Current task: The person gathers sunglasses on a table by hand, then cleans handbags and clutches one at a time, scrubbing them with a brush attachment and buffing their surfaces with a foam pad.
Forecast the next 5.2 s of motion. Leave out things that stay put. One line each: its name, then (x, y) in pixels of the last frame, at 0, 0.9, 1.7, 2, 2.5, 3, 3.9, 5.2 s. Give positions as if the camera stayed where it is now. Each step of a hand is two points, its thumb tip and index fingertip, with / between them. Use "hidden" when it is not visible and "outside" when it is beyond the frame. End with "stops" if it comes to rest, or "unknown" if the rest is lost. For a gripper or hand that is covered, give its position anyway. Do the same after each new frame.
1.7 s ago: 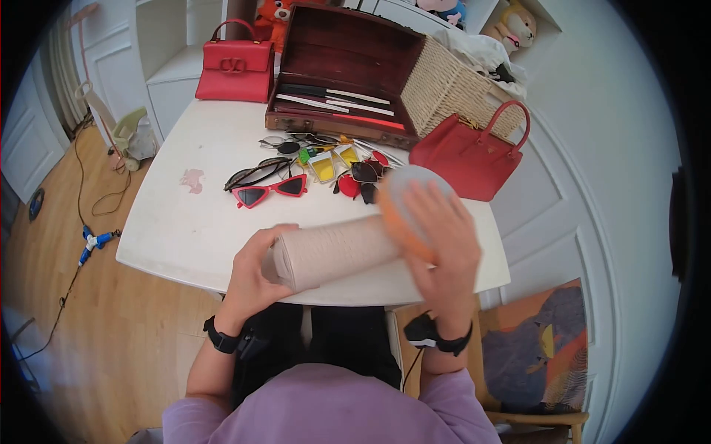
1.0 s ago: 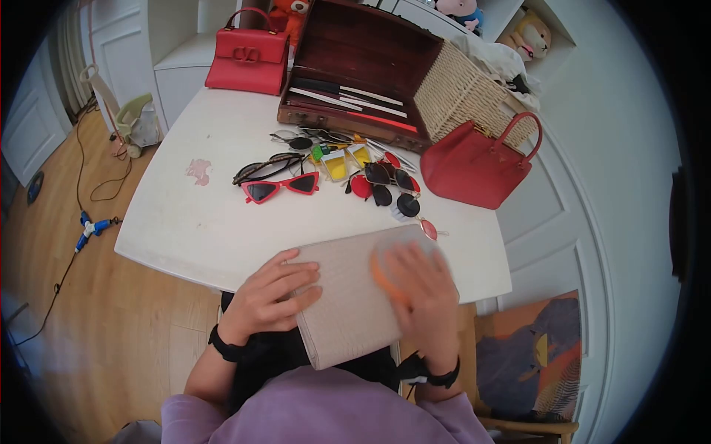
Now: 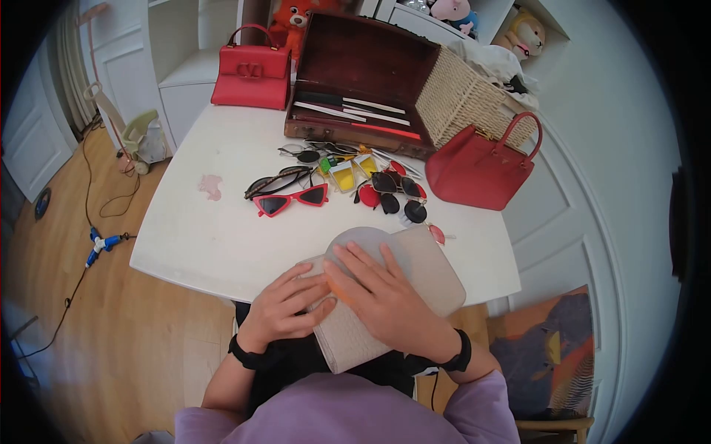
beige clutch with gold clasp: (383, 297) (394, 293) (341, 183) (326, 180) (392, 232) (404, 258) (370, 224) (377, 226)
round orange and gray foam pad: (368, 264) (470, 247) (401, 255) (380, 282) (488, 251) (508, 262) (429, 246) (423, 249)
left hand: (321, 305)/(332, 304) (324, 310)/(322, 278) (318, 262)/(330, 237) (314, 277)/(312, 240) (327, 300)/(300, 236) (331, 301)/(315, 245) (320, 257)/(295, 203) (322, 256)/(287, 198)
right hand: (366, 295)/(341, 268) (477, 276)/(473, 246) (405, 275)/(403, 256) (386, 289)/(372, 266) (480, 271)/(479, 244) (502, 291)/(509, 271) (427, 269)/(437, 251) (407, 271)/(425, 249)

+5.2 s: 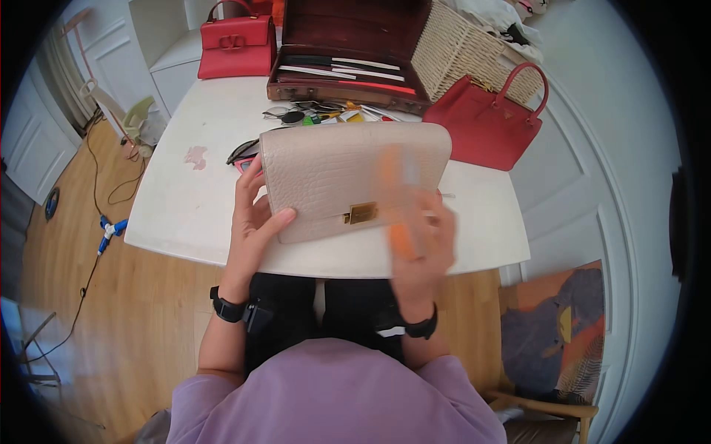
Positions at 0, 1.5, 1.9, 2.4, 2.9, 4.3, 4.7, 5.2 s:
beige clutch with gold clasp: (353, 180) (343, 170) (337, 166) (316, 163) (310, 163) (357, 150) (516, 150) (494, 149)
round orange and gray foam pad: (401, 202) (371, 241) (418, 207) (407, 201) (303, 290) (432, 257) (422, 277) (425, 280)
left hand: (293, 213)/(257, 157) (290, 205)/(250, 159) (282, 201)/(245, 162) (272, 196)/(255, 167) (240, 189)/(250, 175) (267, 162)/(274, 140) (502, 148)/(486, 114) (465, 162)/(456, 121)
right hand: (386, 228)/(402, 201) (385, 267)/(365, 246) (424, 243)/(417, 208) (408, 232)/(414, 197) (322, 297)/(313, 280) (440, 252)/(439, 235) (429, 264)/(424, 248) (432, 269)/(426, 251)

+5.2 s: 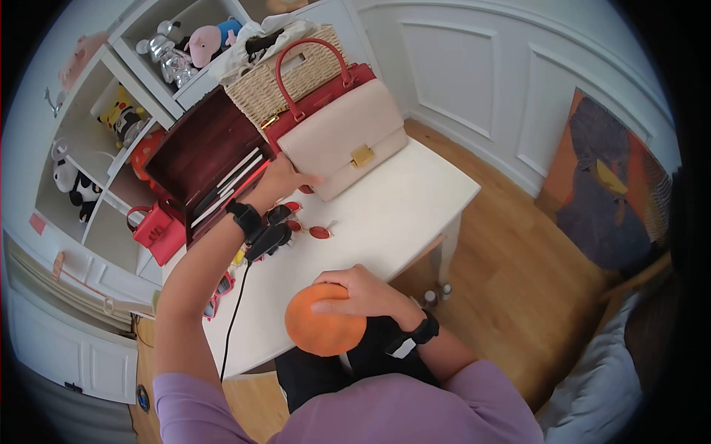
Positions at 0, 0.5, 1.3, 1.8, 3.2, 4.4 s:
beige clutch with gold clasp: (344, 138) (352, 143) (349, 139) (355, 143) (336, 150) (337, 152)
left hand: (323, 181)/(299, 154) (330, 192)/(301, 155) (323, 171)/(302, 147) (327, 184)/(296, 141) (309, 189)/(293, 156) (297, 172)/(281, 144)

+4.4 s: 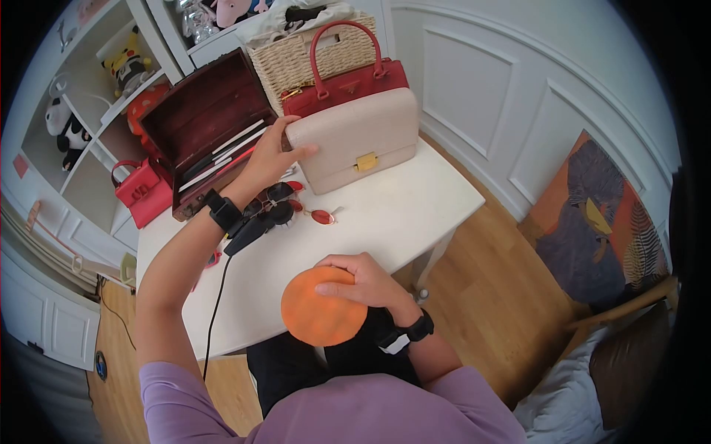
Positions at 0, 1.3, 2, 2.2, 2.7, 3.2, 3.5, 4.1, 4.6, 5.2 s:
beige clutch with gold clasp: (355, 140) (353, 135) (371, 136) stops
round orange and gray foam pad: (323, 305) (323, 308) (322, 305) (322, 305) (324, 305) (326, 306) (333, 302) (352, 299) (350, 270) (305, 278)
bright red handbag with V logo: (143, 192) (143, 192) (143, 192) (143, 192) (143, 192) (143, 192) (143, 192) (147, 194) (112, 226) (192, 296)
left hand: (316, 151)/(301, 120) (322, 145)/(291, 114) (333, 150)/(328, 109) (334, 154)/(337, 110) (337, 161)/(344, 108) (296, 151)/(279, 103) (165, 190)/(145, 164) (134, 205)/(117, 185) (91, 249)/(78, 239) (166, 316)/(142, 305)

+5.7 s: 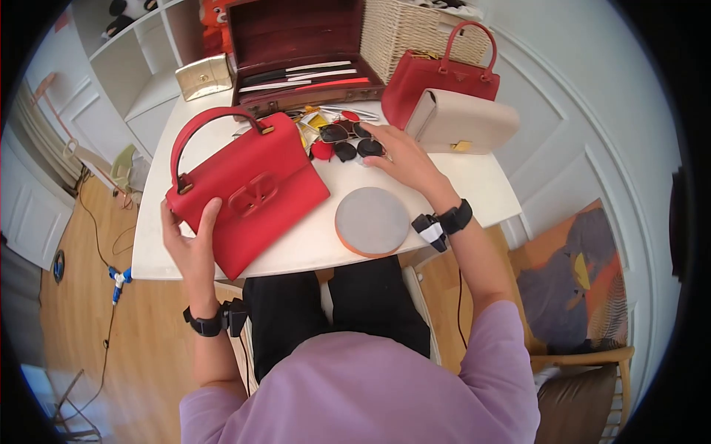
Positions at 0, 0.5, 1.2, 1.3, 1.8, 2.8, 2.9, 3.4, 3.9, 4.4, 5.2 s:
bright red handbag with V logo: (251, 193) (232, 191) (219, 200) (216, 201) (216, 199) (218, 197) (218, 196) (218, 199) (223, 194) (246, 188) (231, 177)
black brush attachment with white bristles: (370, 150) (261, 218) (211, 138) (232, 121) (217, 89) (242, 179) (275, 145) (249, 144) (285, 193) (293, 118) (270, 202)
left hand: (214, 200)/(188, 188) (206, 196)/(187, 182) (211, 210)/(191, 185) (210, 210)/(189, 186) (213, 209)/(190, 184) (203, 207)/(189, 184) (202, 207)/(188, 184) (202, 207)/(189, 184) (200, 205)/(187, 185) (203, 207)/(186, 185) (186, 212)/(200, 190)
right hand: (371, 159)/(372, 131) (268, 230)/(256, 202) (203, 162)/(190, 130) (221, 143)/(209, 112) (210, 118)/(199, 82) (245, 188)/(231, 159) (268, 167)/(259, 139) (236, 174)/(232, 142) (284, 211)/(278, 186) (291, 138)/(301, 108) (281, 230)/(286, 207)

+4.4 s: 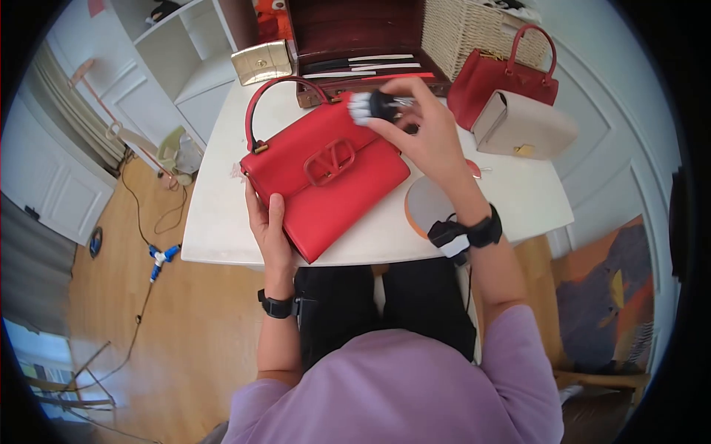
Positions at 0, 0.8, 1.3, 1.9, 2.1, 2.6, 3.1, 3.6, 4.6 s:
bright red handbag with V logo: (325, 175) (301, 163) (303, 186) (334, 200) (329, 214) (324, 232) (340, 271) (337, 259) (291, 200)
black brush attachment with white bristles: (373, 108) (366, 194) (396, 132) (383, 93) (348, 145) (329, 200) (253, 261) (283, 208) (380, 150)
left hand: (273, 193)/(252, 169) (253, 197)/(268, 174) (240, 199)/(269, 183) (271, 225)/(257, 195) (284, 249)/(259, 214) (298, 276)/(286, 243) (309, 306)/(328, 306) (319, 317)/(336, 312) (234, 235)/(222, 214)
right hand: (375, 128)/(387, 99) (369, 222)/(382, 199) (403, 142)/(408, 109) (383, 81)/(367, 71) (357, 140)/(335, 115) (345, 225)/(316, 182) (272, 263)/(249, 233) (284, 213)/(277, 198) (381, 148)/(382, 138)

